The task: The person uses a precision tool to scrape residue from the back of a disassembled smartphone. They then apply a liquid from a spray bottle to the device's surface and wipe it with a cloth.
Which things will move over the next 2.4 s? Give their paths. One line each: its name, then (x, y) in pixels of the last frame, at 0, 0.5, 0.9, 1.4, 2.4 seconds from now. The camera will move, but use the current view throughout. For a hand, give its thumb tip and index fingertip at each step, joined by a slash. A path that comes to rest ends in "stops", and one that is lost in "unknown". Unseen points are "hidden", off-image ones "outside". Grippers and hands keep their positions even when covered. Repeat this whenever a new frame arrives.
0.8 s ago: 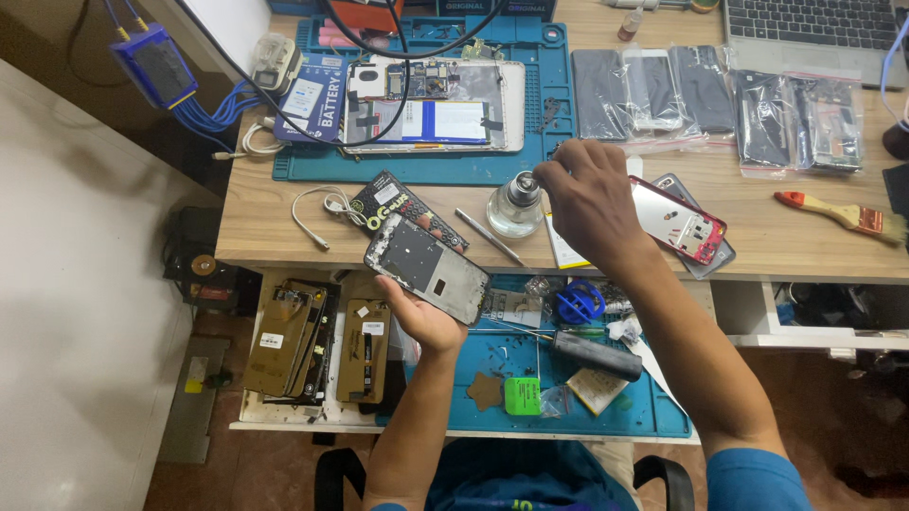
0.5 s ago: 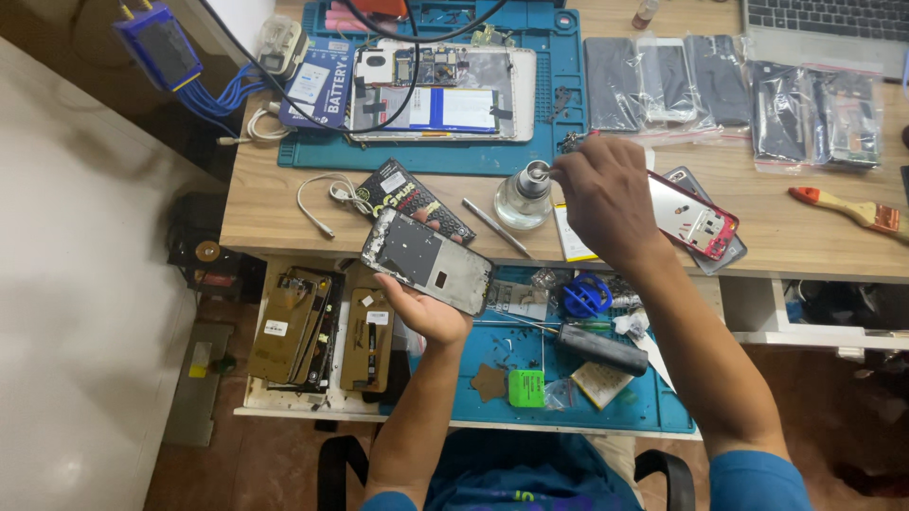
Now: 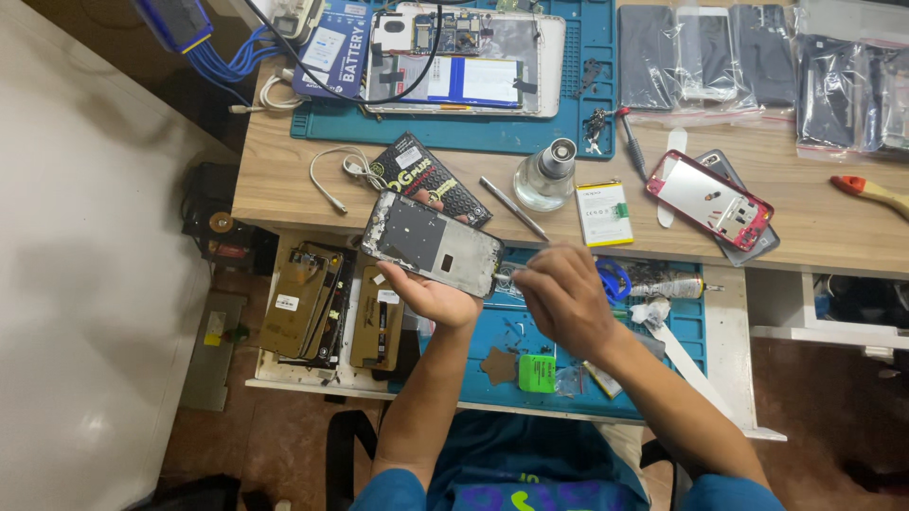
grey and black smartphone frame: (432, 244) (435, 246) (448, 242) (444, 242) (452, 236)
small metal precision scraping tool: (504, 278) (509, 274) (519, 250) (516, 270) (573, 145)
left hand: (381, 263)/(402, 209) (383, 260)/(405, 204) (393, 240)/(427, 192) (392, 247)/(419, 197) (396, 231)/(431, 187)
right hand: (518, 282)/(511, 276) (520, 276)/(514, 275) (544, 248)/(528, 248) (532, 275)/(524, 274) (593, 142)/(585, 145)

